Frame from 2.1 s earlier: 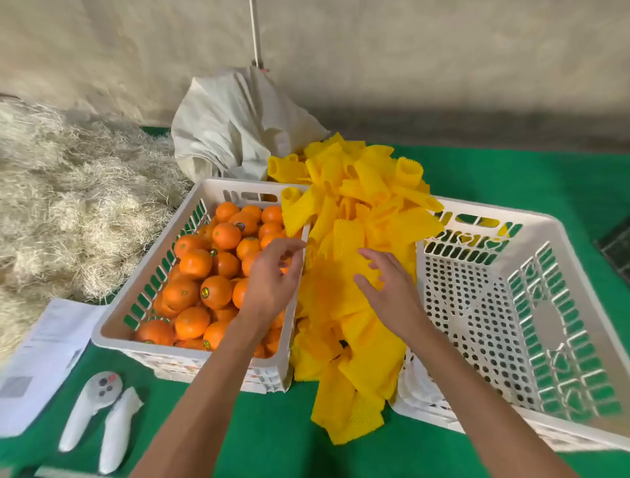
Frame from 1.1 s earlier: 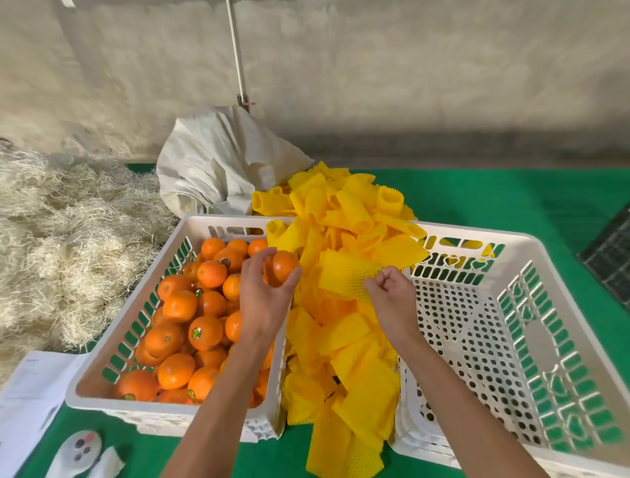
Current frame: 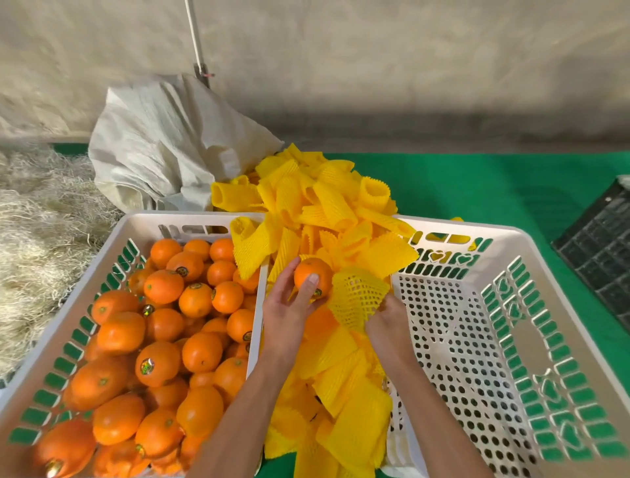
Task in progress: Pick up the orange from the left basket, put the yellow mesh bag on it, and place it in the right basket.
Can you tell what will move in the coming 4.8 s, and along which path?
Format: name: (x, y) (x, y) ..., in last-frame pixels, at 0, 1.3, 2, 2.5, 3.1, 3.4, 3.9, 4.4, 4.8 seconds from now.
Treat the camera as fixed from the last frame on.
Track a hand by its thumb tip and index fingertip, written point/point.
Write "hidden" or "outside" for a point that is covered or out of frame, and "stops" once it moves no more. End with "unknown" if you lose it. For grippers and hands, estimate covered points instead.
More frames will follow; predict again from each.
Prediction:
orange: (313, 277) (343, 306) (444, 297) (409, 319) (414, 317) (419, 316) stops
yellow mesh sleeve: (357, 297) (342, 293) (439, 288) (408, 314) (416, 314) (424, 313) stops
orange: (228, 297) (228, 297) (235, 285) (232, 285) (329, 267) (323, 269) (325, 264) (319, 263) (354, 272)
yellow mesh sleeve: hidden hidden hidden hidden (397, 271) (370, 257) (367, 271) (352, 265) (362, 268)
left hand: (313, 279)/(300, 259) (322, 276)/(321, 268) (247, 284)/(240, 269) (245, 290)/(239, 269) (315, 251)/(318, 244) (328, 255)/(329, 250) (332, 261)/(322, 243) (321, 267)/(319, 247) (333, 261)/(342, 255)
right hand: (355, 305)/(349, 299) (335, 304)/(363, 263) (419, 287)/(448, 276) (411, 283)/(411, 281) (382, 253)/(397, 233) (339, 282)/(343, 277) (352, 275)/(350, 266) (358, 264)/(349, 254) (375, 255)/(365, 248)

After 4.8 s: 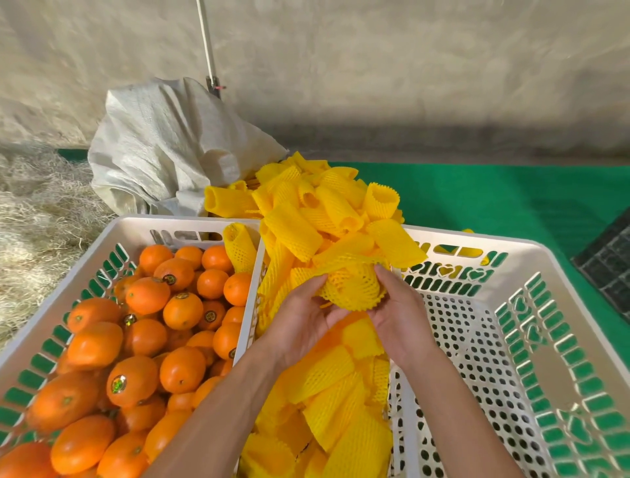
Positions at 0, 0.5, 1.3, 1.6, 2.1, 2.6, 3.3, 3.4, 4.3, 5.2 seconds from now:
orange: (349, 286) (328, 270) (441, 271) (427, 306) (434, 307) stops
yellow mesh sleeve: (349, 282) (325, 272) (443, 267) (428, 305) (444, 303) stops
orange: (237, 289) (237, 289) (233, 287) (231, 287) (230, 254) (319, 270) (309, 268) (307, 269) (331, 278) (428, 268)
yellow mesh sleeve: hidden hidden (376, 280) (376, 280) (370, 274) (377, 269) (345, 271) (343, 275) (332, 265) (427, 256)
left hand: (328, 273)/(340, 266) (311, 268)/(333, 264) (260, 255)/(260, 246) (246, 288)/(238, 275) (248, 257)/(212, 239) (328, 273)/(315, 256) (316, 270)/(302, 243) (313, 270)/(295, 249) (347, 289)/(326, 258) (230, 255)/(239, 251)
right hand: (376, 267)/(365, 259) (363, 275)/(355, 270) (408, 279)/(453, 261) (409, 303)/(426, 290) (370, 277)/(376, 243) (392, 239)/(398, 247) (369, 262)/(355, 266) (362, 271)/(346, 277) (322, 300)/(343, 257) (411, 267)/(440, 251)

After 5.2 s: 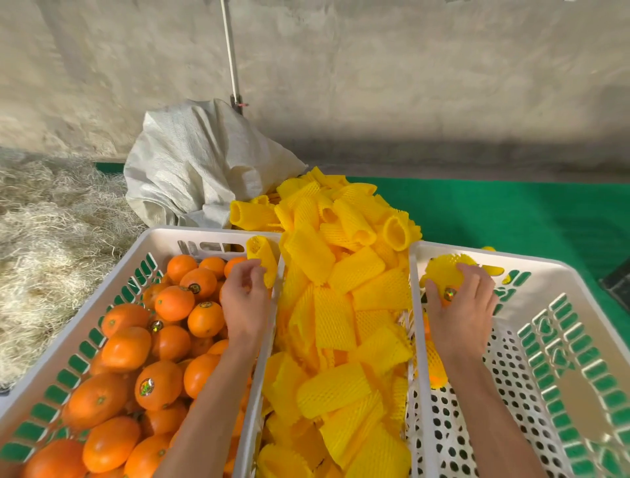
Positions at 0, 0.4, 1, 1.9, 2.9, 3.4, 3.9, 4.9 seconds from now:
orange: (448, 286) hidden hidden hidden hidden (439, 326) stops
yellow mesh sleeve: (448, 275) (446, 322) stops
orange: hidden hidden hidden (256, 270) (332, 282) (352, 307) (351, 295) (359, 299)
yellow mesh sleeve: (380, 350) (380, 350) (375, 361) (369, 268) (376, 290) (356, 303) (350, 290) (354, 300)
right hand: (430, 284)/(460, 269) (400, 298)/(394, 291) (392, 349)/(372, 335) (401, 277)/(396, 271) (386, 297)/(385, 277) (360, 308)/(364, 300) (378, 288)/(371, 281) (378, 277)/(363, 276)

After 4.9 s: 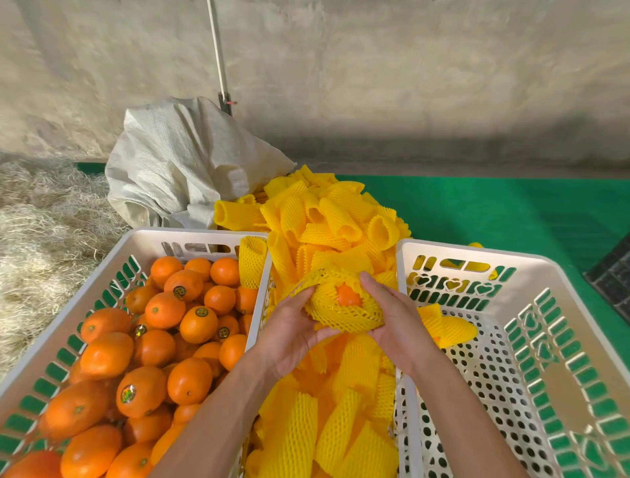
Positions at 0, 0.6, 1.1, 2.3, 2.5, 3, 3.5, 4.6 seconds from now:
orange: (345, 299) (350, 296) (344, 293) (432, 303) stops
yellow mesh sleeve: (341, 300) (345, 301) (349, 290) (440, 300) stops
orange: hidden hidden hidden hidden hidden (300, 292) (297, 274) (294, 276)
yellow mesh sleeve: hidden hidden hidden (295, 287) (295, 287) (318, 270) (330, 266) (324, 273)
left hand: (317, 288)/(330, 282) (317, 277)/(340, 277) (317, 280)/(332, 274) (246, 317)/(245, 332) (223, 269)/(237, 280) (300, 271)/(301, 267) (285, 256)/(305, 259) (331, 292)/(291, 251)
right hand: (363, 276)/(349, 275) (362, 283)/(344, 279) (349, 284)/(368, 258) (303, 306)/(323, 283) (303, 296)/(311, 297) (318, 290)/(327, 271) (336, 277)/(348, 262) (342, 276)/(336, 268)

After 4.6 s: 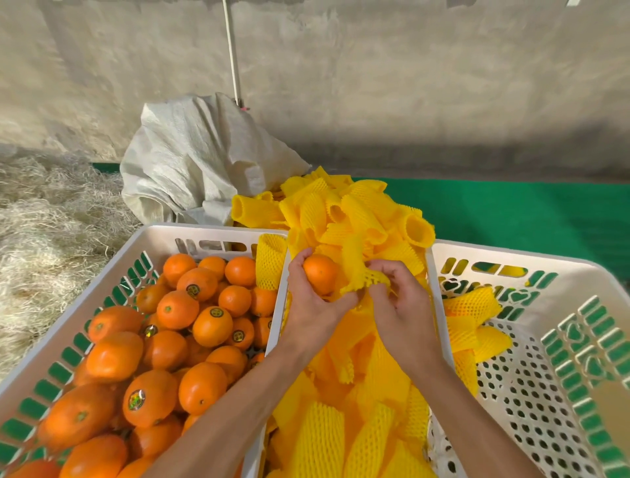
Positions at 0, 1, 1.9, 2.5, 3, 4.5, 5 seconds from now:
orange: (320, 274) (365, 287) (345, 271) (362, 305) (359, 274) (448, 302) (448, 302)
yellow mesh sleeve: (358, 268) (365, 288) (347, 270) (367, 308) (361, 274) (448, 296) (448, 296)
left hand: (362, 292)/(316, 247) (348, 297)/(363, 287) (325, 267)/(356, 268) (347, 272)/(376, 284) (338, 271)/(356, 282) (259, 310)/(256, 301) (255, 329)/(252, 307)
right hand: (374, 275)/(366, 265) (389, 266)/(385, 262) (379, 277)/(376, 263) (381, 275)/(371, 283) (349, 283)/(382, 243) (348, 318)/(356, 309) (347, 315)/(352, 303)

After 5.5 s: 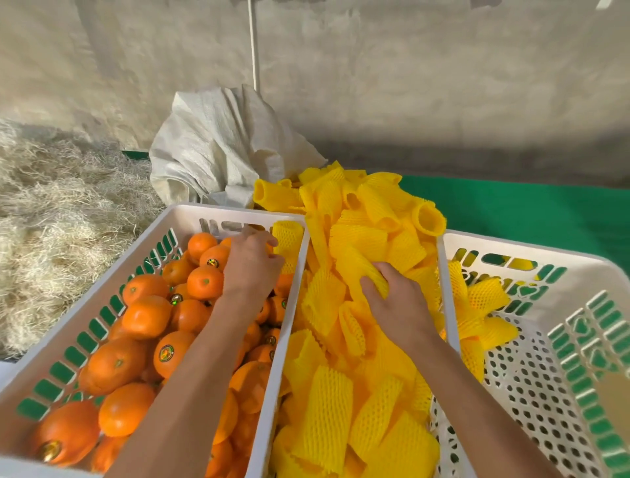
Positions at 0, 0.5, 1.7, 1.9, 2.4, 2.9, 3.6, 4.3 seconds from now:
orange: (258, 250) (348, 246) (339, 252) (351, 261) (370, 266) (342, 247) (390, 277) (392, 266)
yellow mesh sleeve: (362, 273) (376, 240) (364, 258) (359, 263) (376, 268) (365, 267) (388, 278) (388, 270)
left hand: (270, 256)/(272, 246) (355, 254)/(342, 227) (347, 259)/(341, 227) (340, 263)/(350, 234) (358, 266)/(372, 243) (360, 273)/(339, 227) (366, 266)/(377, 258) (358, 250)/(377, 253)
right hand: (363, 276)/(365, 263) (372, 259)/(378, 238) (393, 248)/(374, 255) (385, 254)/(373, 244) (414, 247)/(402, 250) (379, 265)/(375, 256) (410, 254)/(395, 255) (401, 258)/(386, 252)

